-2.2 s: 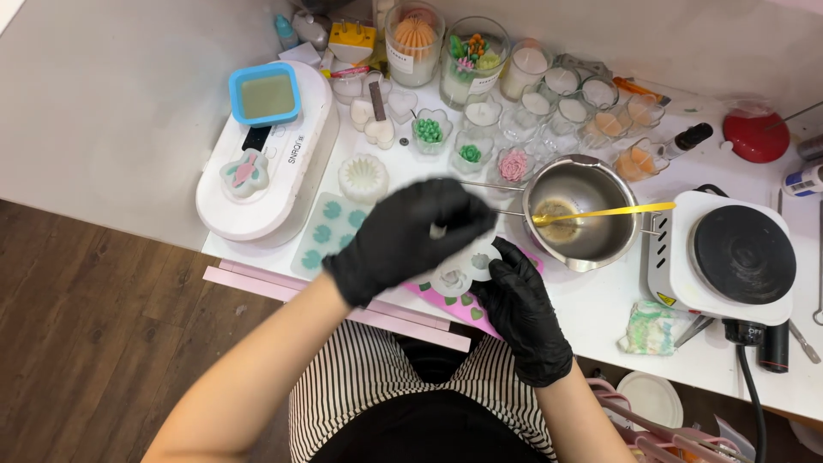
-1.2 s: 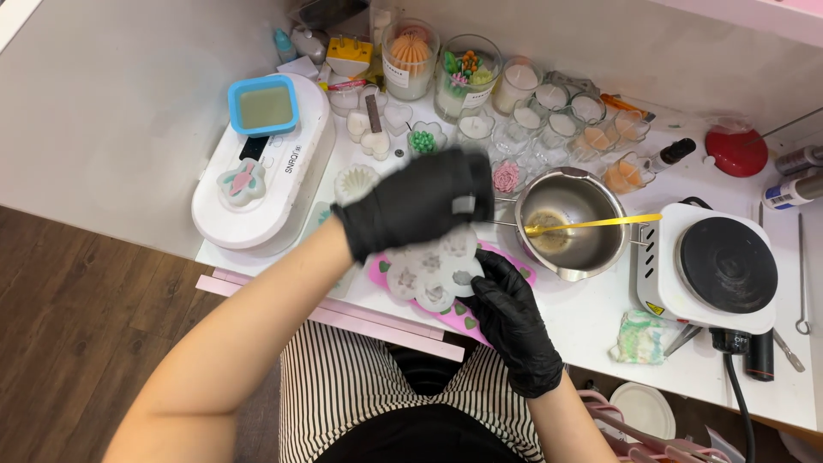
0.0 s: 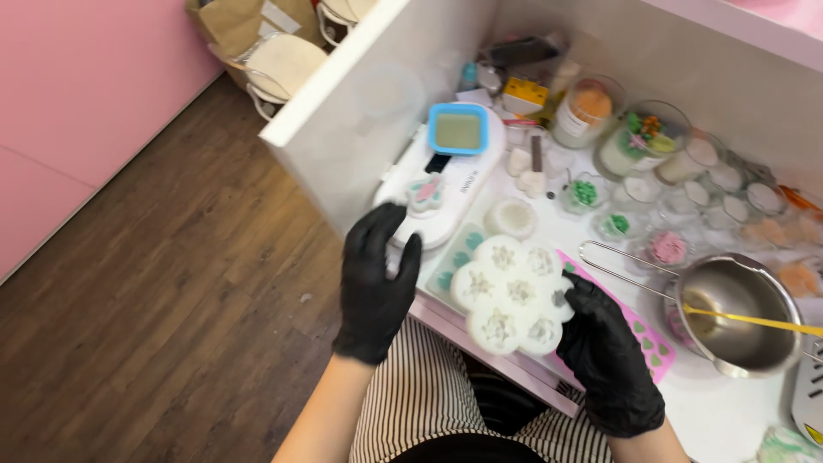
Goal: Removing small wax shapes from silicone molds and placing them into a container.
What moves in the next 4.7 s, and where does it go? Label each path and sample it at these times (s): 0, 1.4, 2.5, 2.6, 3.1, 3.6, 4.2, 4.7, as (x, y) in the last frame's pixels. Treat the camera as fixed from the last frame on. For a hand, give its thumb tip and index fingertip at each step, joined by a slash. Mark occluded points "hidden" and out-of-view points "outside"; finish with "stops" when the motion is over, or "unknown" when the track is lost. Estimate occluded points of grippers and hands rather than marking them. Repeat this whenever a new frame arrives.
white flower-shaped silicone mold: (512, 295) (409, 191) stops
small translucent silicone mold: (427, 193) (534, 312) (567, 318) (566, 320) (545, 292) (432, 193) (415, 182) (415, 182)
teal and pink wax figure: (427, 192) (529, 318) (562, 314) (560, 314) (501, 287) (436, 273) (536, 286) (580, 269)
left hand: (419, 242)/(405, 210) (507, 348)/(530, 301) (551, 320)/(555, 297) (548, 317)/(553, 295) (470, 282)/(494, 274) (420, 278)/(439, 264) (510, 297)/(519, 281) (450, 298)/(459, 283)
right hand: (577, 298)/(555, 278) (545, 338)/(539, 317) (571, 350)/(563, 327) (570, 347)/(565, 325) (565, 320)/(561, 295) (449, 213)/(452, 170) (547, 302)/(541, 281) (597, 279)/(586, 268)

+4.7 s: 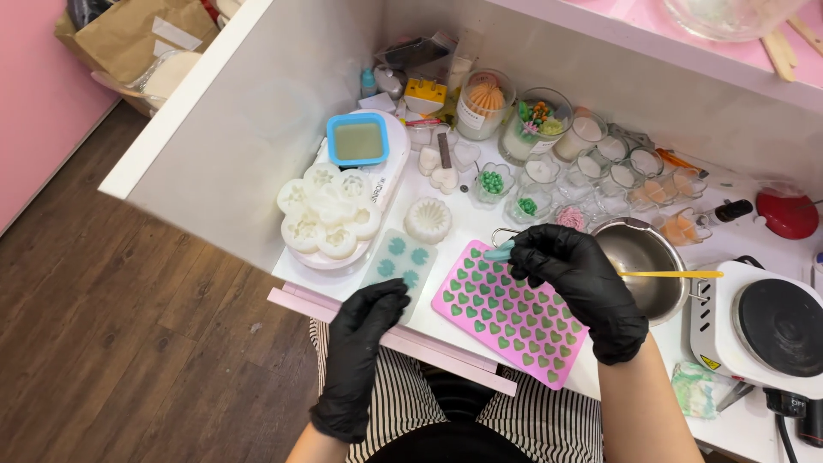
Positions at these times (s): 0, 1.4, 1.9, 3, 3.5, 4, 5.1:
teal and pink wax figure: (499, 253) hidden (584, 179) hidden hidden hidden hidden
rectangular six-cavity silicone mold: (397, 270) (405, 279) (468, 271) (565, 314) (587, 302) (600, 302) (583, 301)
teal wax flower: (419, 256) (419, 256) (502, 280) (567, 172) hidden hidden hidden
teal wax flower: (396, 246) (396, 246) (487, 245) (594, 300) (624, 294) (615, 294) (552, 179)
teal wax flower: (386, 268) (386, 268) (456, 255) (554, 298) (581, 285) hidden (575, 284)
teal wax flower: (410, 278) (410, 278) (467, 290) (560, 335) (579, 321) (571, 316) (570, 317)
teal wax flower: (404, 299) (404, 299) hidden (535, 327) (553, 307) hidden (552, 297)
teal wax flower: hidden hidden (424, 271) (517, 294) (541, 276) hidden (539, 270)
left hand: (391, 302)/(399, 285) (429, 315)/(374, 249) (484, 329)/(466, 253) (593, 187)/(589, 171) (602, 216)/(605, 212) (630, 283)/(647, 251) (578, 169)/(570, 162)
right hand: (524, 257)/(514, 248) (563, 190)/(557, 183) (528, 282)/(506, 270) (637, 345)/(615, 329) (657, 342)/(626, 327) (620, 326)/(605, 312) (643, 327)/(625, 312)

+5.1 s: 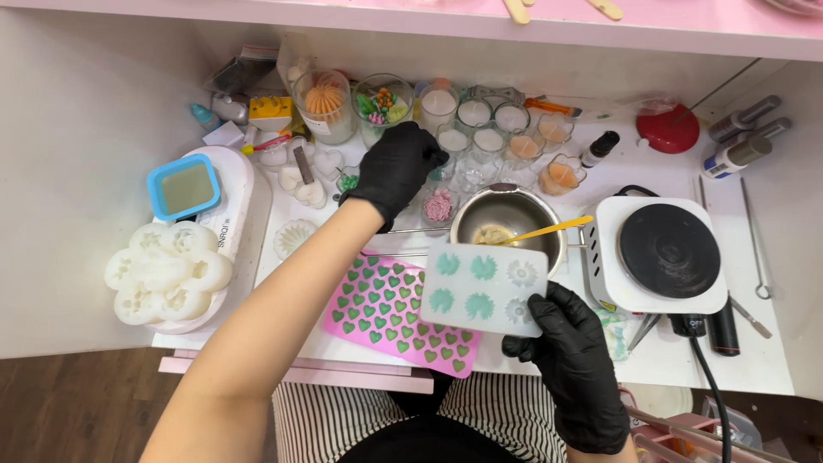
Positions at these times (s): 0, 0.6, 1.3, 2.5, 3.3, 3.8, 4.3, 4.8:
rectangular six-cavity silicone mold: (484, 288) (533, 283) (530, 287) (537, 249) (539, 241) (542, 222) stops
teal wax flower: (484, 268) (519, 257) (506, 251) hidden hidden hidden hidden hidden
teal wax flower: (480, 306) (512, 300) (511, 307) (514, 254) (479, 248) hidden hidden hidden
teal wax flower: (441, 300) hidden hidden hidden hidden (504, 210) (492, 209) (500, 212)
teal wax flower: (447, 262) hidden hidden (510, 214) (516, 202) (527, 184) (514, 188) (525, 189)
left hand: (445, 154)/(437, 148) (531, 288)/(519, 230) (510, 271)/(511, 234) (519, 292)/(511, 241) (499, 243)/(501, 213) (470, 162)/(468, 154) (488, 225)/(485, 204) (470, 162)/(474, 148)
right hand: (540, 301)/(527, 287) (583, 305)/(576, 275) (578, 299)/(563, 270) (570, 282)/(560, 253) (563, 282)/(557, 249) (578, 266)/(569, 239) (562, 263)/(555, 234) (583, 265)/(571, 238)

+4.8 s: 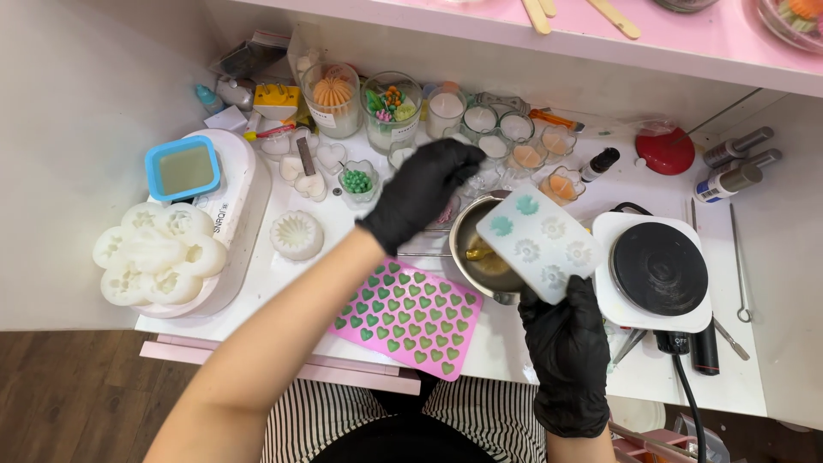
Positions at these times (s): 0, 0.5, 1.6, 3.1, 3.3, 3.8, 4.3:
rectangular six-cavity silicone mold: (539, 240) (558, 258) (553, 251) (526, 297) (530, 299) (555, 279) (560, 283)
teal wax flower: (502, 225) (504, 245) (503, 235) hidden hidden hidden hidden
teal wax flower: (526, 205) (531, 218) (528, 212) (497, 252) (500, 245) (508, 232) (445, 168)
left hand: (476, 174)/(481, 160) (529, 275)/(517, 222) (498, 239)/(504, 214) (495, 278)/(504, 256) (484, 267)/(499, 253) (483, 194)/(487, 204) (450, 162)/(451, 155)
right hand: (578, 284)/(568, 257) (599, 294)/(574, 266) (589, 288)/(561, 266) (582, 311)/(550, 283) (585, 310)/(550, 280) (606, 311)/(582, 283) (616, 307)/(581, 279)

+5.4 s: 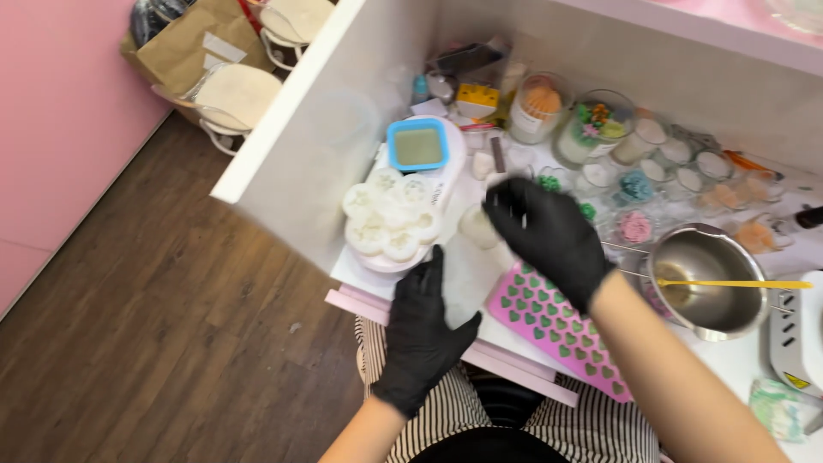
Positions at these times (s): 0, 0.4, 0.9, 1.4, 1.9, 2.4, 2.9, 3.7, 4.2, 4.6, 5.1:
rectangular six-cavity silicone mold: (468, 280) (452, 266) stops
blue square silicone mold: (418, 144) (428, 139) (568, 241) (610, 273) (601, 275) (587, 276) (595, 273) (582, 270) (580, 269) (590, 276) (582, 268)
olive green square wax block: (418, 147) (427, 141) (566, 240) (609, 272) (599, 274) (585, 283) (598, 281) (576, 273) (572, 275) (599, 280) (591, 267)
left hand: (477, 320)/(435, 246) (475, 311)/(436, 260) (550, 239)/(524, 193) (589, 250)/(593, 233) (564, 252)/(575, 248) (555, 279)/(566, 252) (563, 255)/(569, 249) (535, 255)/(550, 254) (531, 256)/(550, 254) (592, 283)/(580, 263) (589, 274)/(572, 272)
right hand: (487, 209)/(492, 194) (447, 141)/(460, 142) (586, 243)/(590, 238) (626, 282)/(627, 271) (620, 281)/(623, 264) (610, 293)/(608, 271) (624, 287)/(608, 268) (597, 297)/(589, 282) (605, 301)/(585, 287) (623, 299)/(595, 284) (601, 296)/(583, 292)

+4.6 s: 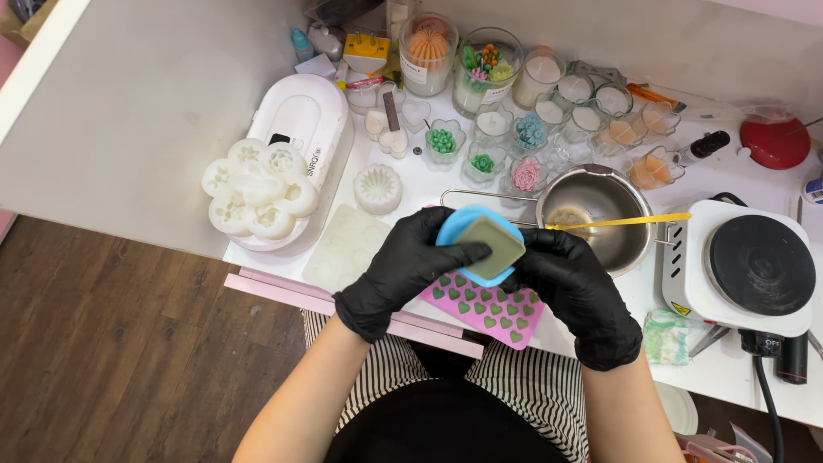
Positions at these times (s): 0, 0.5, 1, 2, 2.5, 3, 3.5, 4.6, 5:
blue square silicone mold: (478, 244) (474, 236) (472, 238) (470, 253) (466, 258) (470, 250) (492, 255) (476, 259) (475, 261)
olive green square wax block: (489, 247) (483, 233) (468, 232) (472, 253) (469, 253) (471, 243) (473, 247) (454, 241) (456, 243)
left hand: (479, 252)/(475, 231) (480, 242)/(466, 241) (459, 232)/(464, 232) (463, 256)/(463, 251) (459, 252)/(457, 253) (461, 240)/(461, 239) (473, 251)/(457, 214) (458, 251)/(454, 219) (451, 250)/(454, 229)
right hand: (522, 261)/(500, 248) (506, 259)/(492, 257) (503, 262)/(488, 259) (500, 265)/(483, 269) (517, 289)/(506, 275) (492, 279)/(483, 272) (494, 285)/(490, 266) (476, 283)/(476, 266) (478, 282)/(477, 273)

